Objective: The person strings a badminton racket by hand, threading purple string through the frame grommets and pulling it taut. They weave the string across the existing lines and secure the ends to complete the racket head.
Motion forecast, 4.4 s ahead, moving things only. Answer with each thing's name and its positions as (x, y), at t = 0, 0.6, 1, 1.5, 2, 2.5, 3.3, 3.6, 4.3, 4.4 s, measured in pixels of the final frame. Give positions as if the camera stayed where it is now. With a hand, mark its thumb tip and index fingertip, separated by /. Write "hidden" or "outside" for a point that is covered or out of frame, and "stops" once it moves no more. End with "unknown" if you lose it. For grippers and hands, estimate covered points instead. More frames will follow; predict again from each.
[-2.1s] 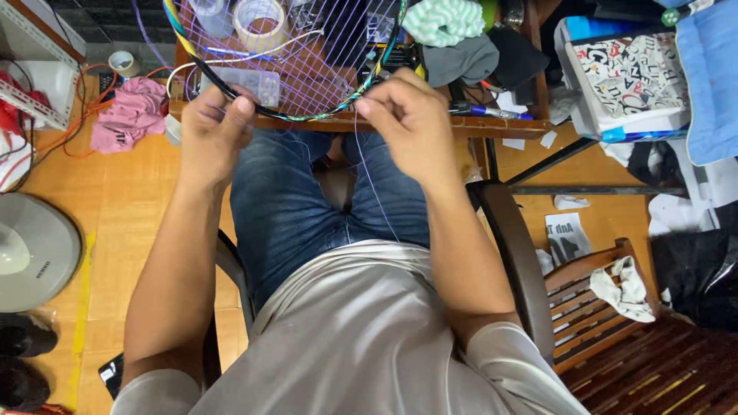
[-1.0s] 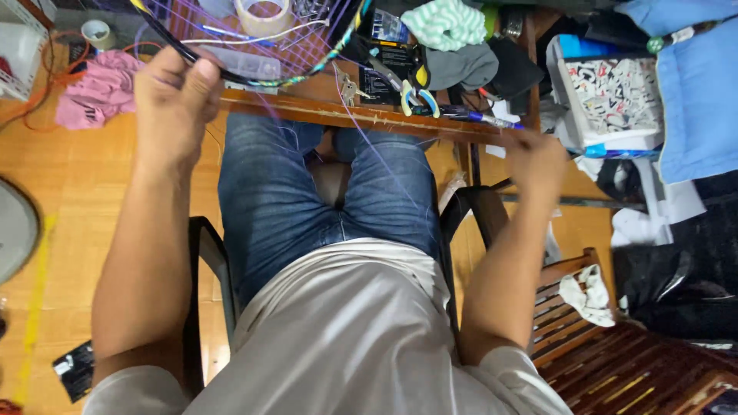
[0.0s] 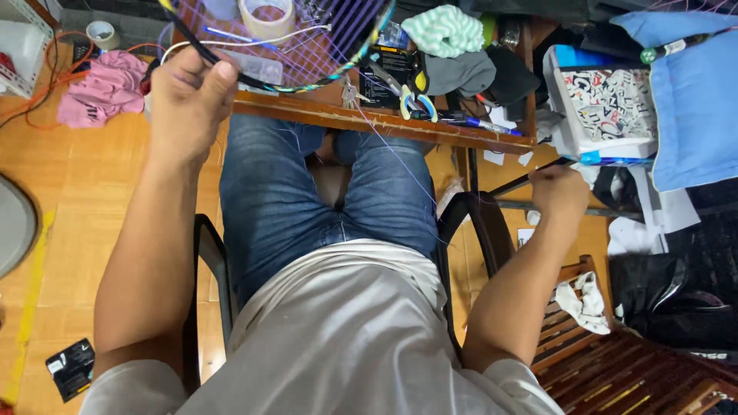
badminton racket: (277, 35) (316, 42) (308, 28) (359, 71) (350, 61) (361, 49) (360, 45) (352, 48) (311, 46) (315, 46)
purple racket string: (386, 141) (383, 139) (396, 115) (373, 135) (359, 129) (354, 124) (370, 122) (368, 123) (381, 110) (363, 103)
left hand: (227, 64)/(232, 69) (264, 82)/(264, 88) (271, 91)/(267, 72) (289, 103)/(274, 89) (293, 96)/(275, 108) (309, 98)/(291, 115) (305, 97)/(288, 115) (284, 92)/(275, 109) (263, 72)/(257, 89) (269, 77)/(259, 95)
right hand: (529, 169)/(538, 168) (452, 116)/(456, 118) (535, 150)/(542, 146) (407, 118)/(392, 111) (389, 122)/(384, 122) (394, 119)/(388, 115) (395, 115)/(387, 114) (406, 124)/(395, 130) (457, 105)/(459, 100) (394, 99)/(397, 94)

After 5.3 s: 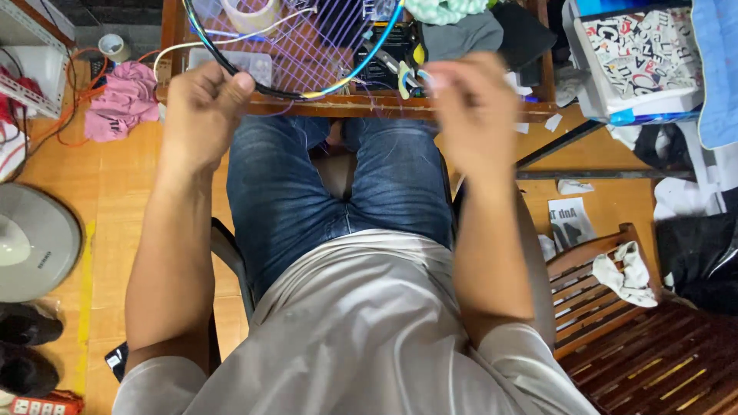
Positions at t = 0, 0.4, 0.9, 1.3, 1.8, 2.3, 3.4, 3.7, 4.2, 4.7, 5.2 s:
badminton racket: (294, 37) (312, 44) (218, 34) (279, 33) (223, 40) (275, 24) (283, 46) (292, 43) (286, 38) (320, 48) (295, 46)
purple racket string: (375, 110) (355, 101) (334, 71) (337, 86) (353, 68) (356, 78) (381, 96) (381, 94) (378, 111) (375, 114) (368, 112)
left hand: (249, 76)/(244, 96) (258, 85)/(259, 98) (181, 63)/(179, 84) (237, 79)/(233, 97) (178, 57)/(182, 76) (229, 70)/(226, 91) (233, 79)/(234, 93) (242, 75)/(241, 90) (245, 80)/(243, 98) (268, 107)/(267, 112) (255, 110)/(222, 66)
right hand: (443, 86)/(442, 77) (362, 93)/(370, 93) (575, 134)/(580, 133) (351, 84)/(354, 75) (575, 160)/(589, 157) (380, 78)/(385, 78) (555, 132)/(565, 132) (554, 128)/(559, 122) (444, 97)/(445, 96) (409, 117)/(411, 118) (471, 109)/(479, 102)

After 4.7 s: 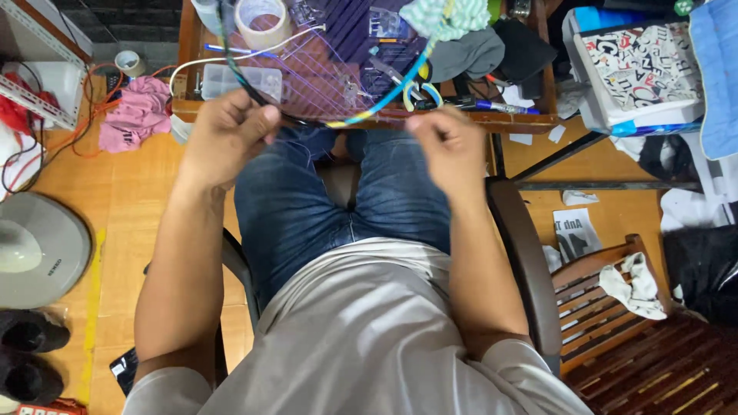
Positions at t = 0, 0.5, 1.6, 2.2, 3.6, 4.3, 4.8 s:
badminton racket: (329, 55) (305, 53) (301, 49) (330, 54) (220, 16) (297, 35) (221, 34)
purple racket string: (381, 121) (372, 118) (317, 140) (336, 132) (352, 60) (346, 98) (353, 99)
left hand: (275, 111)/(274, 117) (264, 114)/(233, 71) (289, 119)/(300, 109) (290, 98)/(288, 84) (203, 61)/(200, 66) (255, 79)/(255, 76) (186, 66)/(189, 66)
right hand: (414, 124)/(415, 125) (474, 117)/(482, 111) (427, 104)/(419, 78) (393, 99)/(389, 92) (587, 122)/(580, 125) (373, 83)/(377, 78) (537, 110)/(541, 109)

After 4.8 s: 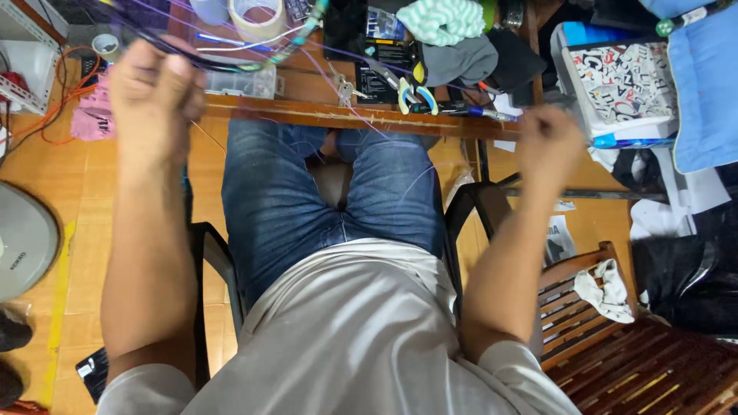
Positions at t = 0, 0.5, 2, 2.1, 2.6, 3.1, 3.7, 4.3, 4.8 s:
badminton racket: (219, 25) (275, 33) (266, 41) (278, 43) (268, 40) (259, 33) (273, 38) (299, 40) (199, 34)
purple racket string: (352, 98) (367, 129) (359, 102) (362, 107) (352, 96) (351, 104) (368, 103) (373, 104) (344, 119)
left hand: (181, 56)/(184, 57) (234, 69)/(232, 68) (200, 65)/(202, 63) (207, 63)/(210, 66) (221, 76)/(222, 77) (206, 59)/(207, 62) (211, 65)/(212, 61) (245, 72)/(249, 68) (214, 75)/(204, 42)
right hand: (528, 117)/(532, 116) (452, 85)/(451, 76) (545, 132)/(560, 141) (544, 131)/(553, 135) (416, 91)/(419, 93) (522, 98)/(527, 85) (540, 138)/(547, 135) (394, 86)/(391, 76) (492, 117)/(503, 105)

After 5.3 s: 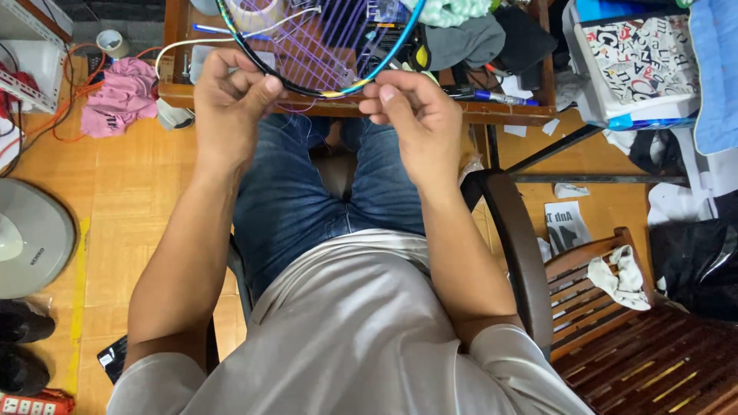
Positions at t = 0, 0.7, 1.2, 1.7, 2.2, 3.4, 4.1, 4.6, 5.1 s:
badminton racket: (321, 40) (337, 34) (316, 26) (316, 33) (324, 41) (328, 36) (229, 38) (305, 41) (245, 38)
purple racket string: (323, 104) (344, 102) (331, 97) (326, 92) (333, 101) (335, 108) (342, 70) (342, 86) (351, 76)
left hand: (276, 79)/(252, 65) (302, 94)/(298, 90) (284, 74)/(282, 73) (280, 71)/(279, 71) (287, 80)/(283, 79) (287, 79)/(285, 83) (199, 52)/(197, 59) (262, 71)/(261, 73) (206, 52)/(206, 59)
right hand: (388, 89)/(379, 77) (387, 91)/(386, 93) (371, 84)/(367, 86) (367, 91)/(361, 86) (374, 89)/(370, 90) (385, 107)/(384, 105) (618, 101)/(621, 104) (369, 75)/(373, 75) (600, 130)/(602, 120)

